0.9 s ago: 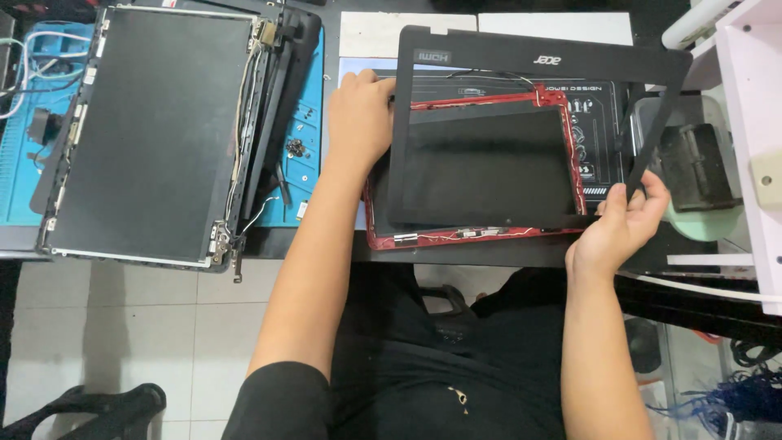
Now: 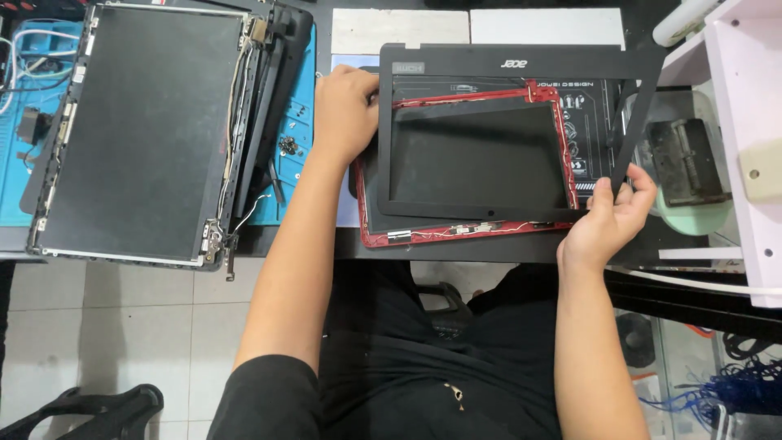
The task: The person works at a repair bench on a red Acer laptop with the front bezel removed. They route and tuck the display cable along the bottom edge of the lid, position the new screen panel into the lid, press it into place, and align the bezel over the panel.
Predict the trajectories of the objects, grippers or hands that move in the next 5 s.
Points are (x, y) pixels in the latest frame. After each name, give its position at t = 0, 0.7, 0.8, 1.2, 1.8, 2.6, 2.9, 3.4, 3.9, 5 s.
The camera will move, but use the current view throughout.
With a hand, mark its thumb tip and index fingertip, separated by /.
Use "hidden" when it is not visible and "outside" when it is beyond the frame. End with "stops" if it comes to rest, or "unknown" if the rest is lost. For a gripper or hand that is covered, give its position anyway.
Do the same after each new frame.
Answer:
black Acer screen bezel: (511, 130) (462, 161) (463, 162) (463, 161) (463, 167) (493, 172) (490, 169) (503, 172) (512, 275) (450, 126)
red laptop lid with screen panel: (467, 165) (461, 168) (461, 168) (461, 168) (461, 168) (490, 177) (487, 173) (500, 176) (507, 276) (450, 131)
left hand: (383, 94)/(388, 84) (354, 111)/(347, 100) (354, 112)/(348, 100) (357, 116)/(350, 100) (367, 153)/(352, 134) (389, 261)/(397, 235) (398, 278)/(410, 258) (373, 297)/(388, 265) (421, 276)/(461, 268) (467, 176)/(455, 161)
right hand: (600, 179)/(626, 165) (559, 174)/(577, 162) (559, 174)/(573, 168) (557, 177)/(569, 172) (552, 199)/(569, 190) (608, 196)/(595, 177) (566, 198)/(579, 169) (593, 198)/(599, 161) (576, 201)/(561, 151) (562, 167)/(568, 132)

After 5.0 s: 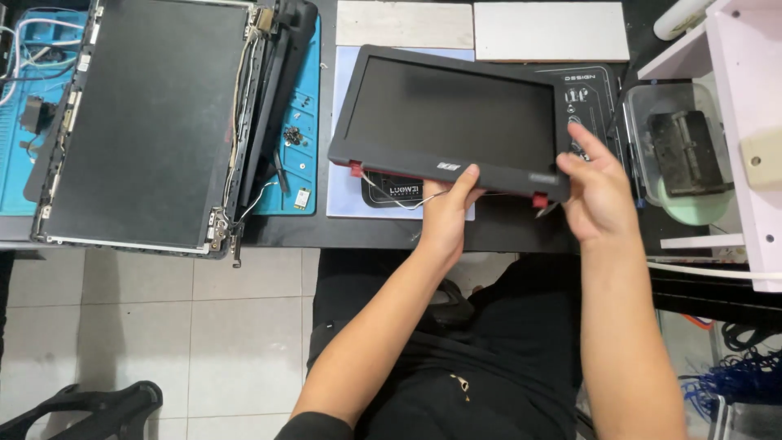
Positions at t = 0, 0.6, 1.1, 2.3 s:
black Acer screen bezel: (452, 120) (463, 112) (466, 110) (464, 103)
left hand: (470, 168)/(458, 154) (442, 229)/(450, 203) (363, 154)/(349, 121) (364, 174)/(370, 136)
right hand: (564, 158)/(569, 124) (575, 130)/(579, 116) (561, 135)/(578, 116) (559, 144)/(573, 118)

